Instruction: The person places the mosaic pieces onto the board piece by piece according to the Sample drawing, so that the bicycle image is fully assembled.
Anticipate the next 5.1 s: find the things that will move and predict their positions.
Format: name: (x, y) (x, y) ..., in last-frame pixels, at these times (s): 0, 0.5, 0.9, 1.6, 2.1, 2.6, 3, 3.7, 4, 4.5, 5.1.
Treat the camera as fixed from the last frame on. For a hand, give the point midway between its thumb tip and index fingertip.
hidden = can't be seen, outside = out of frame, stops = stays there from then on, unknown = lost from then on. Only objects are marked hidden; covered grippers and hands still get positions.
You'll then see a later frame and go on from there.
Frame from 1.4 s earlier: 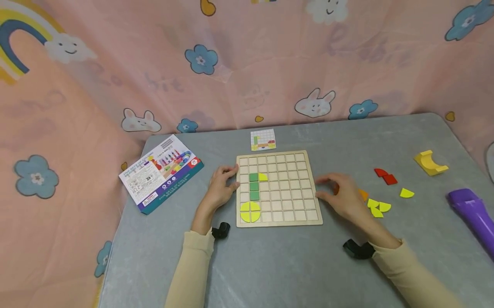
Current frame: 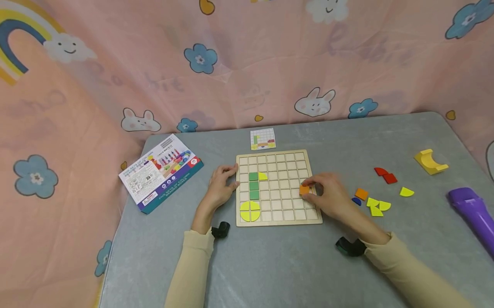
orange square tile: (305, 190) (270, 205) (266, 205) stops
orange square tile: (349, 209) (349, 209) (349, 209) (349, 209) (349, 208) (350, 208) (346, 206) (301, 200) (286, 204) (276, 204) (277, 204)
right hand: (309, 190) (276, 206) (271, 206) (284, 206) (327, 205) (352, 209) (349, 207) (305, 201) (291, 204) (282, 205) (300, 201)

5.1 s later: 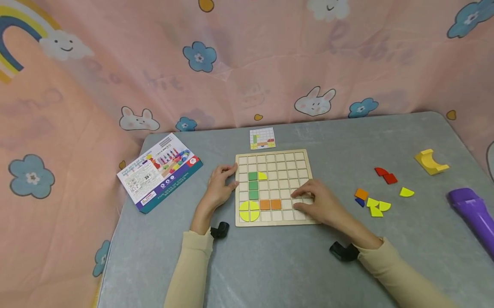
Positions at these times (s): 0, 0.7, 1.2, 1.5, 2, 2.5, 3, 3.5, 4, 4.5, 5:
orange square tile: (361, 194) (361, 194) (362, 196) (355, 195) (309, 198) (288, 203) stops
blue semicircle tile: (360, 202) (360, 202) (360, 202) (360, 202) (360, 202) (360, 202) (360, 202) (360, 202) (360, 202) (361, 202) (343, 198)
right hand: (300, 201) (352, 190) (361, 194) (354, 193) (311, 200) (290, 205) (298, 205) (336, 203) (361, 203) (363, 203) (343, 199)

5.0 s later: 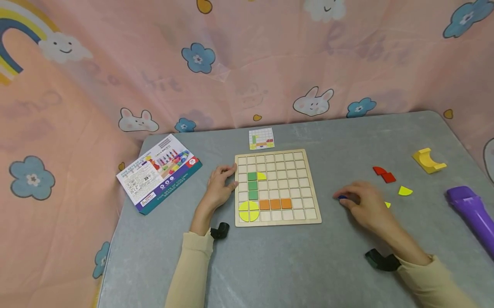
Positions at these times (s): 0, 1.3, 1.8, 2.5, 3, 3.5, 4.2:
blue semicircle tile: (342, 197) (274, 213) stops
yellow quarter-circle tile: (372, 202) (372, 202) (372, 202) (374, 202) (376, 202) (356, 194) (301, 201)
right hand: (342, 198) (282, 212) (293, 206) (348, 198) (369, 201) (351, 196) (308, 197)

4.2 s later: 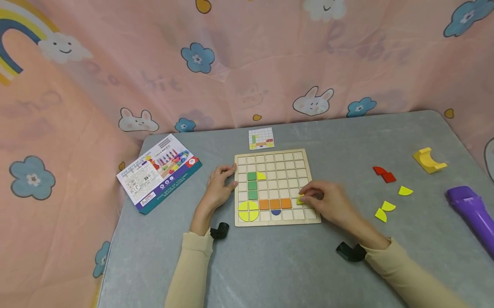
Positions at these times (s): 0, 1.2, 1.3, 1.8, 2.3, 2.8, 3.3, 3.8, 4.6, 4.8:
yellow quarter-circle tile: (381, 215) (381, 215) (381, 215) (381, 215) (381, 209) (348, 200) (317, 199) (308, 202) stops
right hand: (307, 197) (332, 198) (339, 198) (372, 209) (377, 210) (348, 203) (320, 198) (310, 201) (334, 200) (348, 201)

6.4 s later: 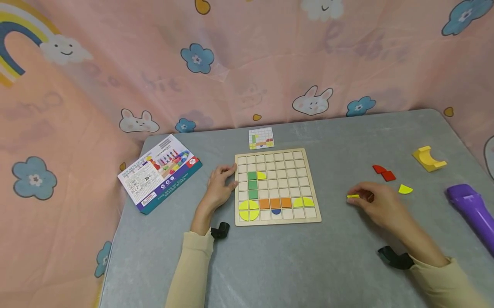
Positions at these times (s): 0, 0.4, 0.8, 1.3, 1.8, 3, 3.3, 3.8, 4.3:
yellow quarter-circle tile: (354, 197) (316, 201) (302, 210) stops
yellow quarter-circle tile: (405, 189) (405, 189) (405, 189) (405, 189) (405, 189) (405, 189) (404, 189) (365, 189) (323, 201)
right hand: (353, 198) (321, 203) (308, 212) (305, 211) (318, 198) (410, 188) (406, 188) (367, 191) (327, 203)

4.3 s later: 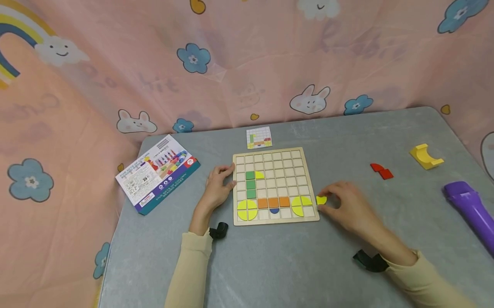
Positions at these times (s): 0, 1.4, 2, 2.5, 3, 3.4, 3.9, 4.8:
yellow quarter-circle tile: (321, 200) (308, 210) stops
red square tile: (386, 174) (386, 174) (386, 173) (385, 174) (371, 176) (333, 181) (309, 186) (304, 190)
right hand: (325, 202) (343, 186) (390, 171) (391, 174) (375, 176) (337, 183) (313, 188) (312, 188)

